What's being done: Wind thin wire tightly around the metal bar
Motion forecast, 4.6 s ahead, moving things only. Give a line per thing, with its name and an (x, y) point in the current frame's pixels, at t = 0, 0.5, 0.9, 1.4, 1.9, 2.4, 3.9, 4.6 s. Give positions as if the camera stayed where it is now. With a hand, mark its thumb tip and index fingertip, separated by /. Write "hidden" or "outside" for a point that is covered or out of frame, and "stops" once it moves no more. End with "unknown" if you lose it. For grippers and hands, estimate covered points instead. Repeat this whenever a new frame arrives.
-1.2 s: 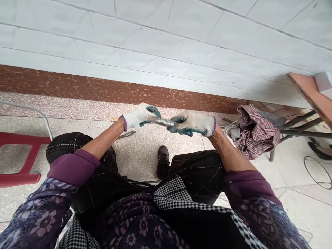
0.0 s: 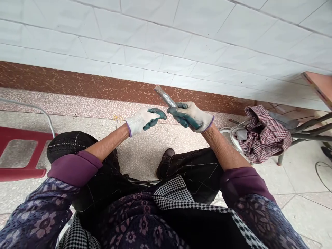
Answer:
metal bar wound with thin wire: (170, 102) (163, 128) (169, 104) (166, 128) (167, 106) (167, 100) (170, 120) (168, 108)
left hand: (160, 118)/(164, 119) (161, 128)/(159, 128) (161, 119)/(167, 120) (161, 129)/(163, 127) (164, 117)/(168, 118) (162, 116)/(168, 116) (162, 124)/(164, 123) (164, 110)/(162, 109)

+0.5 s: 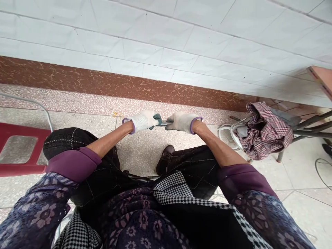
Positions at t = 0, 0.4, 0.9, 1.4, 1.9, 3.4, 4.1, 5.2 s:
metal bar wound with thin wire: (163, 124) (170, 100) (166, 125) (167, 101) (168, 95) (170, 116) (168, 103) (169, 124)
left hand: (161, 124)/(159, 125) (161, 115)/(167, 116) (160, 125)/(163, 123) (164, 113)/(168, 114) (162, 112)/(168, 112) (162, 120)/(164, 119) (164, 106)/(162, 105) (162, 117)/(163, 115)

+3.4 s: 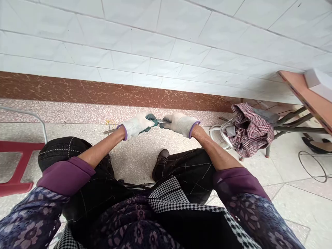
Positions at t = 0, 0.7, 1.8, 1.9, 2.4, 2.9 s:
metal bar wound with thin wire: (160, 122) (157, 110) (160, 130) (160, 125) (162, 106) (159, 123)
left hand: (153, 126)/(155, 125) (154, 112)/(151, 111) (153, 123)/(154, 121) (150, 126)/(153, 123) (155, 117)/(159, 116) (153, 119)/(157, 118)

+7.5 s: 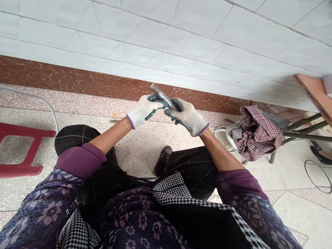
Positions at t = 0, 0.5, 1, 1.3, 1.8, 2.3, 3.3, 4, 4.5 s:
metal bar wound with thin wire: (165, 98) (175, 88) (166, 128) (172, 104) (167, 110) (168, 112) (168, 114) (174, 83) (162, 129)
left hand: (165, 106)/(164, 105) (167, 108)/(172, 109) (161, 121)/(165, 118) (164, 116)/(166, 117) (163, 112)/(163, 112) (164, 116)/(167, 116) (161, 118)/(163, 118) (161, 107)/(166, 108) (156, 116)/(155, 118)
right hand: (166, 111)/(166, 107) (177, 100)/(175, 91) (172, 129)/(173, 126) (175, 112)/(175, 111) (172, 114)/(169, 113) unknown

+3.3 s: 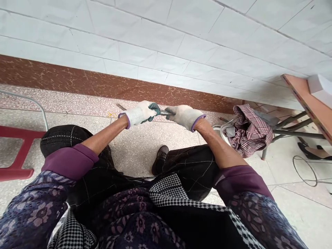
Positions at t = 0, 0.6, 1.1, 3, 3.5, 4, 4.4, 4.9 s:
metal bar wound with thin wire: (164, 113) (168, 81) (158, 127) (164, 93) (161, 118) (164, 109) (173, 90) (159, 124)
left hand: (157, 116)/(159, 117) (157, 105)/(161, 107) (152, 115)/(151, 116) (159, 112)/(163, 113) (159, 114)/(164, 112) (160, 115)/(162, 116) (159, 113)/(162, 114) (155, 116)/(159, 115)

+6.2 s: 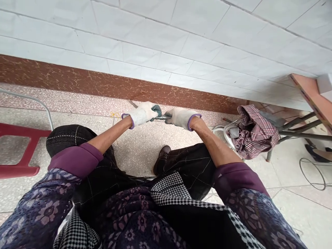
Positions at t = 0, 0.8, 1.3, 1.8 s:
metal bar wound with thin wire: (162, 118) (164, 103) (165, 112) (165, 105)
left hand: (158, 117)/(162, 116) (161, 110)/(162, 111) (159, 115)/(162, 112) (160, 109)/(166, 106)
right hand: (162, 115)/(163, 117) (167, 114)/(167, 113) (170, 123)/(169, 121) (166, 114)/(166, 115)

